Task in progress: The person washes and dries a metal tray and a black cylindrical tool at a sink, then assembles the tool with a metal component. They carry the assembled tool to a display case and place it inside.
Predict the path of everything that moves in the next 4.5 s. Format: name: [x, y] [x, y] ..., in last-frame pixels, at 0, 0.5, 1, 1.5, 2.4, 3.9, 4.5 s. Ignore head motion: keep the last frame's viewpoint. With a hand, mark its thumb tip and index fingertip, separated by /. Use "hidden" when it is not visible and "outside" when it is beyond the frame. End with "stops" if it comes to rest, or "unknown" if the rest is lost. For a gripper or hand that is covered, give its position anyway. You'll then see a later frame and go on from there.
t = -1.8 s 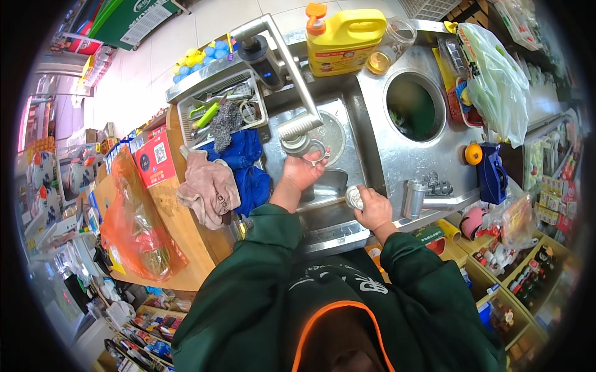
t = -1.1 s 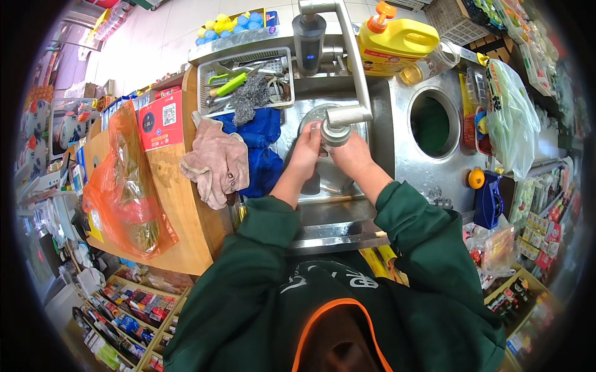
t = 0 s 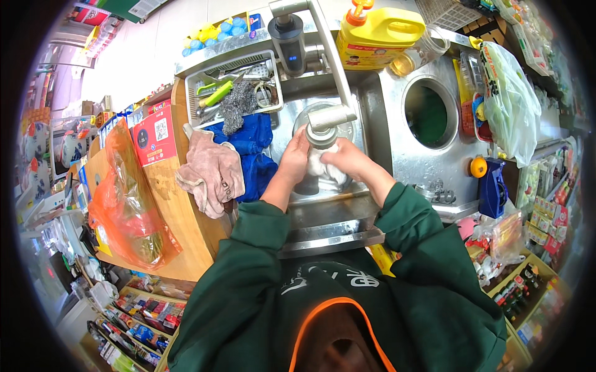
white cloth: [323, 165] [323, 164] [324, 162] [320, 165] [320, 169] [347, 172] [364, 178]
left hand: [313, 136]/[317, 127] [311, 134]/[319, 124] [313, 138]/[322, 126] [305, 136]/[321, 127] [314, 137]/[322, 130] [304, 130]/[328, 125] [299, 123]/[331, 121]
right hand: [323, 153]/[316, 147] [321, 152]/[313, 140] [324, 151]/[315, 146] [320, 157]/[307, 148] [312, 157]/[307, 152] [357, 168]/[338, 151] [372, 176]/[370, 162]

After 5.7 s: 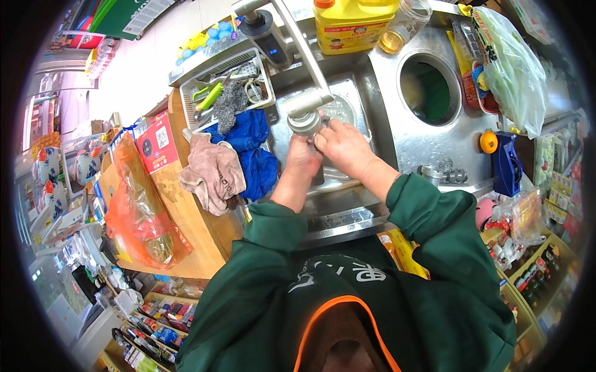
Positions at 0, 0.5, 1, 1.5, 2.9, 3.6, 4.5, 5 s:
metal ring nut: [317, 128] hidden hidden hidden [320, 126] [326, 142] [356, 150] [389, 150]
white cloth: hidden [327, 162] [326, 161] [324, 163] [372, 185] stops
left hand: [312, 122]/[319, 114] [312, 137]/[318, 117] [315, 136]/[322, 115] [309, 127]/[319, 125] [299, 116]/[316, 107] [308, 133]/[326, 122] [365, 153]/[366, 143] [414, 161]/[421, 147]
right hand: [327, 148]/[320, 139] [325, 145]/[313, 137] [328, 146]/[315, 136] [319, 149]/[311, 142] [375, 192]/[374, 173] [372, 191]/[372, 175] [369, 193]/[371, 178] [365, 192]/[368, 183]

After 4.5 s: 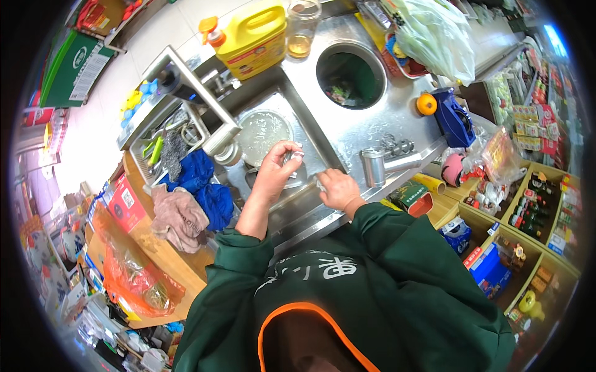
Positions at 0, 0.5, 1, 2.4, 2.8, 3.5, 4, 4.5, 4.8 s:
metal ring nut: [290, 159] [323, 148] [351, 139] stops
white cloth: [321, 184] [321, 184] [320, 184] [320, 184] [321, 184] [281, 167] [250, 154] [254, 158] [256, 161]
black cylindrical pusher tool: [252, 179] [252, 179] [252, 179] [265, 178] [268, 204] [247, 190] [235, 198] [246, 191] [242, 192]
left hand: [299, 159]/[299, 149] [355, 148]/[357, 133] [285, 157]/[283, 146] [282, 186]/[257, 176] [273, 206]/[266, 201] [282, 184]/[257, 165] [274, 188]/[247, 170] [273, 192]/[256, 171] [261, 183]/[248, 166]
right hand: [324, 191]/[321, 177] [321, 191]/[321, 183] [323, 192]/[319, 176] [323, 192]/[319, 176] [324, 190]/[320, 175] [248, 150]/[247, 136] [247, 160]/[249, 145] [248, 137]/[253, 128] [249, 165]/[249, 155]

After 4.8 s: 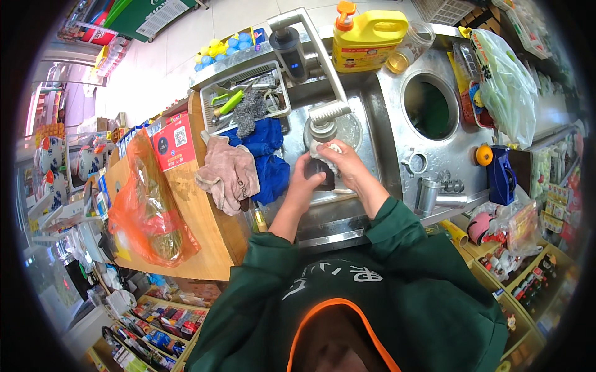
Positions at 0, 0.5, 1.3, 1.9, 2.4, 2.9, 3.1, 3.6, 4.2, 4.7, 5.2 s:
white cloth: [326, 151] [337, 106] [360, 139] [329, 138] [342, 135] [335, 133] [340, 111] [331, 121] [333, 136] [334, 140] [332, 158]
black cylindrical pusher tool: [319, 171] [329, 160] [327, 144] [328, 164] [320, 149] [327, 162] [329, 158] [327, 162] [326, 170] [312, 178] [315, 182]
left hand: [323, 173]/[313, 153] [340, 178]/[319, 155] [311, 128]/[332, 127] [314, 160]/[330, 158] [298, 130]/[322, 125] [303, 156]/[329, 153] [306, 157]/[335, 158] [317, 166]/[319, 149] [320, 203]/[313, 162] [316, 206]/[302, 165] [304, 214]/[301, 179]
right hand: [318, 152]/[320, 143] [326, 114]/[332, 99] [360, 128]/[357, 120] [319, 141]/[323, 130] [334, 136]/[336, 124] [326, 138]/[326, 127] [328, 115]/[331, 105] [322, 124]/[327, 114] [325, 122]/[320, 119] [321, 134]/[312, 119] [321, 140]/[312, 141]

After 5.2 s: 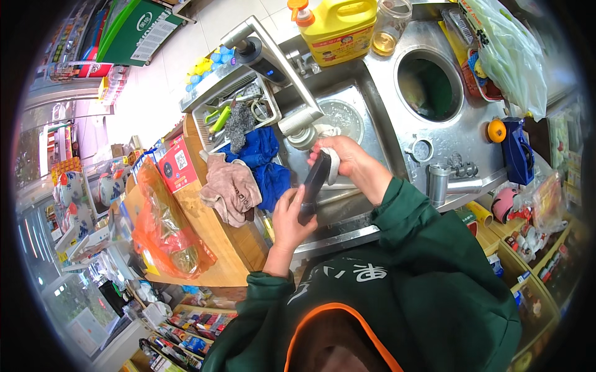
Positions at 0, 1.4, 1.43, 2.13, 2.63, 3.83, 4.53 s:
white cloth: [331, 156] [324, 146] [324, 146] [336, 140] [342, 145] [347, 174] [354, 190]
black cylindrical pusher tool: [315, 184] [303, 181] [301, 181] [303, 180] [308, 191] [304, 189] [300, 206]
left hand: [310, 217]/[300, 183] [301, 209]/[291, 178] [301, 209]/[291, 179] [303, 205]/[290, 178] [316, 217]/[297, 185] [320, 220]/[302, 195] [317, 219]/[305, 202]
right hand: [316, 140]/[309, 142] [308, 143]/[299, 134] [308, 143]/[299, 135] [323, 144]/[314, 133] [335, 149]/[323, 138] [351, 183]/[348, 165] [226, 116]/[225, 112]

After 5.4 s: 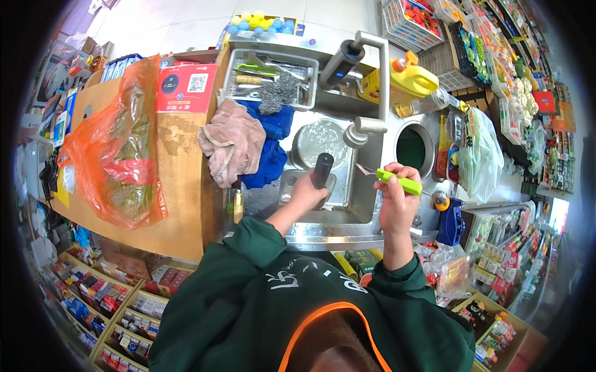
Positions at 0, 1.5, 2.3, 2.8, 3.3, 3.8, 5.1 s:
black cylindrical pusher tool: [321, 175] [324, 163] [323, 172] [321, 174] [318, 172] [322, 175] [324, 160]
green-handled melon baller: [398, 181] [382, 135] [381, 148] [380, 160] [378, 165] [381, 167] [384, 148]
left hand: [326, 190]/[321, 176] [326, 182]/[317, 165] [327, 188]/[323, 174] [326, 188]/[321, 174] [317, 187]/[309, 168] [316, 185]/[312, 169] [323, 179]/[313, 163]
right hand: [389, 176]/[399, 170] [370, 131]/[369, 130] [380, 141]/[378, 142] [378, 155]/[378, 153] [373, 160]/[375, 155] [377, 162]/[379, 158] [381, 144]/[381, 143]

